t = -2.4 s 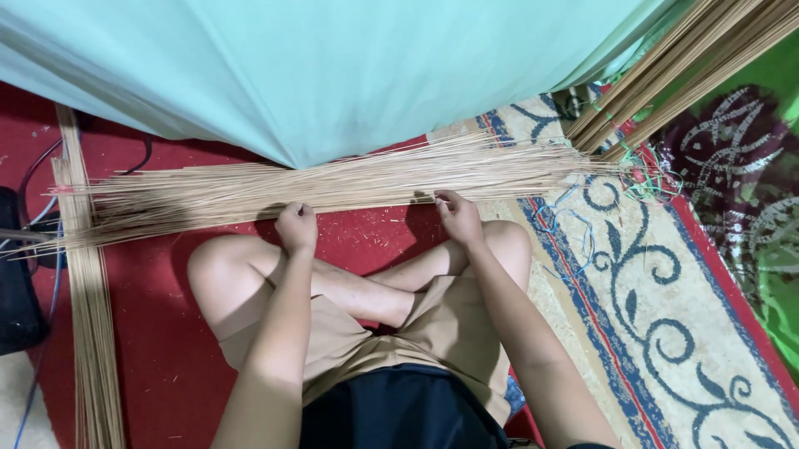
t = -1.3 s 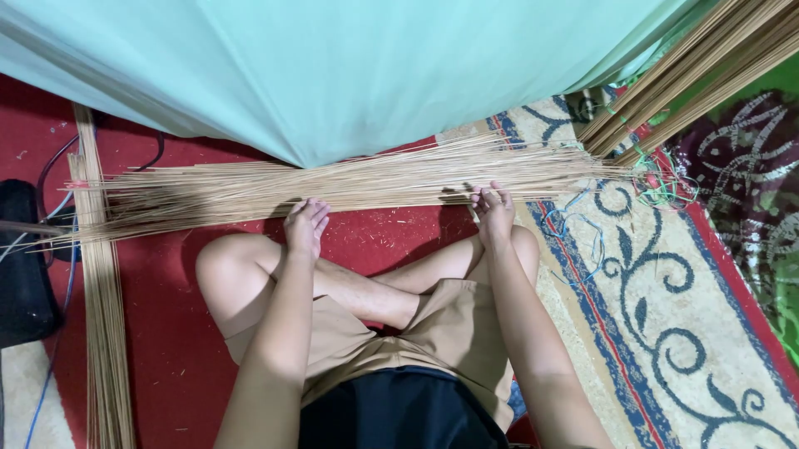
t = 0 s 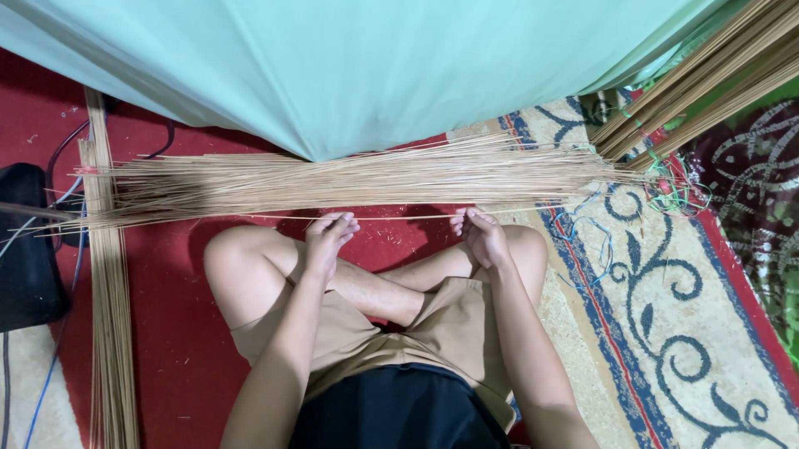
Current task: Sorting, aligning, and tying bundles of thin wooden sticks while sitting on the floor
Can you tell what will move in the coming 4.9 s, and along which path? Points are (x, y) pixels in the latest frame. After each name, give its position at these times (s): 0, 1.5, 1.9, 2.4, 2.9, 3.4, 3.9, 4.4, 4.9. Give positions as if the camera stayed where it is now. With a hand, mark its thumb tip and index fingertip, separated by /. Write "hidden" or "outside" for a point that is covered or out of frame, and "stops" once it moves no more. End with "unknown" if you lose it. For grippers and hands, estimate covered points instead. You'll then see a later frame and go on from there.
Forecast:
thin wooden stick: (368, 218) (365, 245) (368, 248) (389, 260) (389, 251) (379, 255) (382, 259) (359, 262) (373, 263)
left hand: (351, 214)/(353, 214) (376, 237)/(386, 253) (377, 237)/(387, 253) (413, 253)/(417, 260) (428, 249)/(430, 260) (426, 250)/(428, 266) (422, 259)/(421, 278) (423, 255)/(427, 259) (421, 258)/(427, 261)
right hand: (471, 210)/(459, 209) (525, 254)/(512, 249) (530, 258)/(518, 253) (504, 258)/(490, 254) (509, 262)/(496, 258) (494, 257)/(484, 260) (488, 263)/(480, 266) (482, 262)/(470, 258) (496, 268)/(487, 256)

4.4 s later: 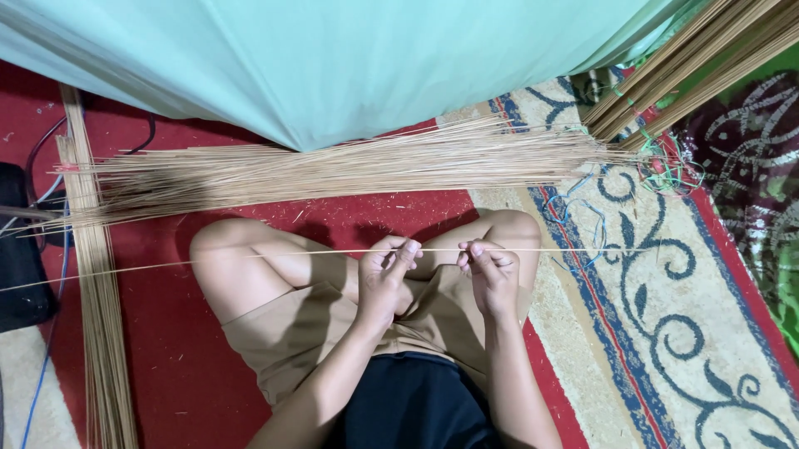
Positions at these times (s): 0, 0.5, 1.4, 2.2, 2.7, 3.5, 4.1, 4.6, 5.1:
thin wooden stick: (350, 252) (365, 253) (318, 263) (319, 266) (318, 267) (317, 249) (353, 224) (350, 256) (362, 238)
left hand: (415, 243)/(418, 246) (412, 245)/(419, 248) (419, 250)/(424, 246) (425, 247)/(428, 245) (423, 246)/(426, 243) (429, 257)/(435, 254) (345, 230)/(357, 224) (428, 243)/(432, 240) (376, 233)/(380, 229)
right hand: (475, 247)/(463, 244) (489, 253)/(479, 241) (517, 245)/(508, 240) (457, 257)/(456, 254) (446, 273)/(448, 272) (514, 243)/(497, 240) (552, 243)/(538, 243) (508, 241)/(491, 237) (548, 239)/(531, 237)

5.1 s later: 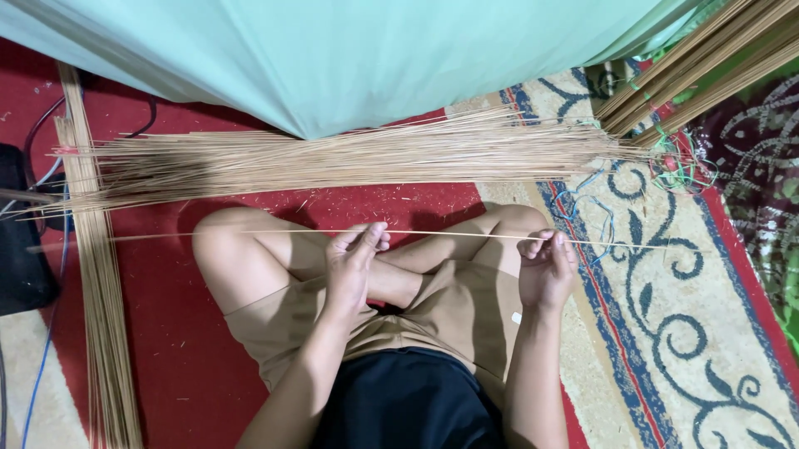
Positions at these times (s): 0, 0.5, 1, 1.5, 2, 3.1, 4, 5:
thin wooden stick: (368, 231) (356, 243) (407, 234) (392, 240) (385, 244) (392, 242) (390, 228) (328, 237)
left hand: (382, 225)/(386, 222) (420, 239)/(422, 242) (392, 226)/(397, 224) (412, 252)/(411, 241) (454, 258)/(450, 250) (407, 237)/(414, 235) (329, 215)/(338, 213) (403, 232)/(413, 236)
right hand: (557, 236)/(540, 233) (489, 241)/(476, 241) (538, 238)/(522, 236) (512, 243)/(495, 238) (495, 245)/(478, 241) (549, 239)/(535, 235) (569, 242)/(553, 241) (492, 246)/(474, 241)

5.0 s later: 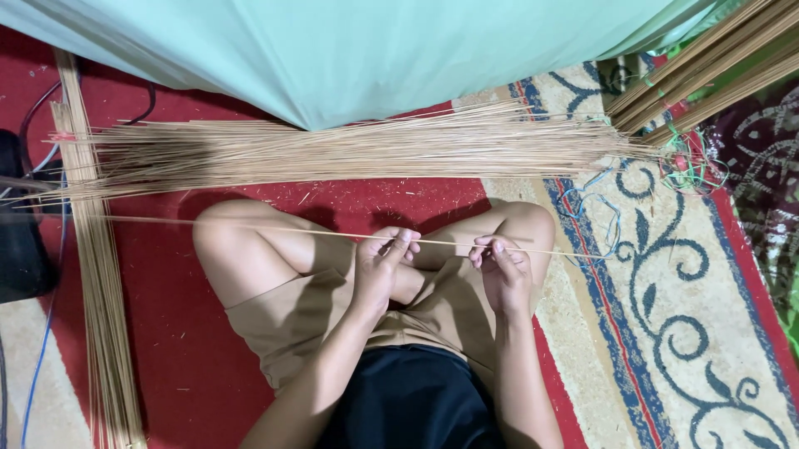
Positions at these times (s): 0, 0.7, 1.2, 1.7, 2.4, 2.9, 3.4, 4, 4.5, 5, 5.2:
thin wooden stick: (331, 233) (315, 236) (376, 231) (417, 243) (416, 240) (330, 256) (307, 245) (266, 219) (286, 180) (315, 198) (318, 210)
left hand: (408, 230)/(418, 234) (426, 237)/(434, 238) (381, 221)/(391, 221) (408, 232)/(418, 234) (415, 236)/(415, 237) (422, 242)/(430, 247) (409, 234)/(418, 234) (338, 204)/(350, 204) (360, 210)/(353, 228) (361, 203)/(358, 203) (359, 213)/(360, 214)
right hand: (497, 246)/(479, 240) (510, 242)/(494, 234) (574, 232)/(559, 228) (510, 232)/(493, 236) (471, 234)/(454, 235) (459, 239)/(439, 237) (497, 234)/(482, 234) (472, 224)/(474, 198) (452, 188)/(447, 184) (447, 199)/(443, 196) (456, 205)/(453, 204)

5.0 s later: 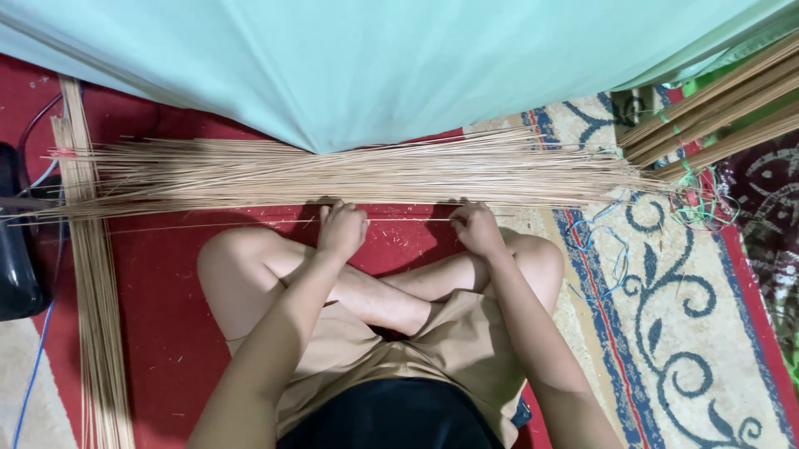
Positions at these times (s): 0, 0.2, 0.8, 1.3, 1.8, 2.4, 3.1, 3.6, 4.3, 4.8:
thin wooden stick: (318, 221) (321, 231) (322, 240) stops
thin wooden stick: hidden hidden hidden hidden (297, 222) (296, 268) (293, 282) (306, 286) (330, 291) (354, 276)
left hand: (365, 225)/(362, 224) (363, 234)/(363, 234) (365, 235)/(362, 229) (366, 212)/(353, 206) (320, 204)/(339, 202) (313, 257)/(342, 260) (402, 290)/(407, 290) (410, 289)/(419, 289) (388, 284)/(399, 284) (257, 262)/(251, 246)
right hand: (453, 223)/(449, 220) (461, 227)/(458, 226) (456, 207)/(458, 201) (467, 200)/(468, 197) (499, 217)/(501, 215) (518, 246)/(543, 246) (487, 276)/(473, 276) (476, 286)/(457, 287) (492, 286)/(475, 286) (551, 280)/(540, 282)

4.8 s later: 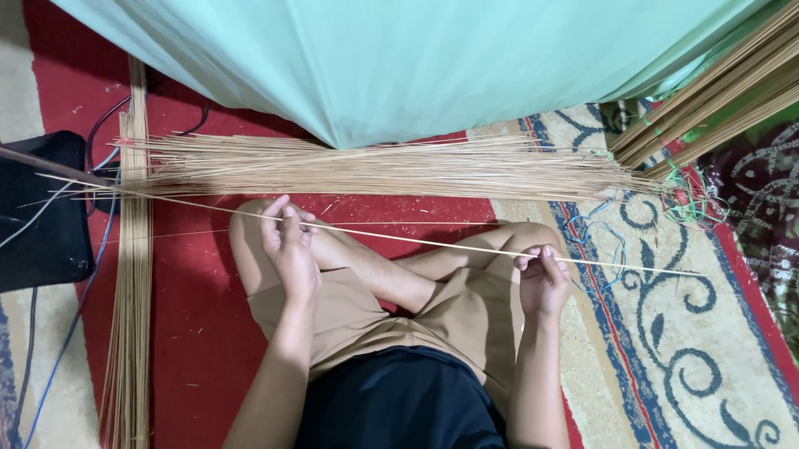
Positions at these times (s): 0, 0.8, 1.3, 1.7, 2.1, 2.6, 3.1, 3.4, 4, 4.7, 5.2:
thin wooden stick: (368, 233) (347, 240) (422, 244) (390, 244) (333, 245) (311, 230) (305, 228) (299, 218) (306, 199) (323, 194) (329, 226)
left hand: (288, 210)/(284, 196) (294, 212)/(318, 206) (363, 227)/(386, 231) (377, 233)/(391, 231) (411, 251)/(416, 265) (376, 229)/(386, 233) (371, 229)/(380, 235) (367, 212)/(378, 220) (353, 195)/(364, 196) (371, 199)/(379, 220) (382, 229)/(385, 219)
right hand: (547, 250)/(536, 252) (544, 248)/(531, 252) (587, 245)/(577, 243) (533, 246)/(520, 245) (461, 261)/(448, 258) (520, 243)/(503, 239) (515, 240)/(495, 240) (513, 233)/(485, 237) (492, 220)/(487, 216) (489, 212)/(486, 210) (446, 225)/(447, 221)

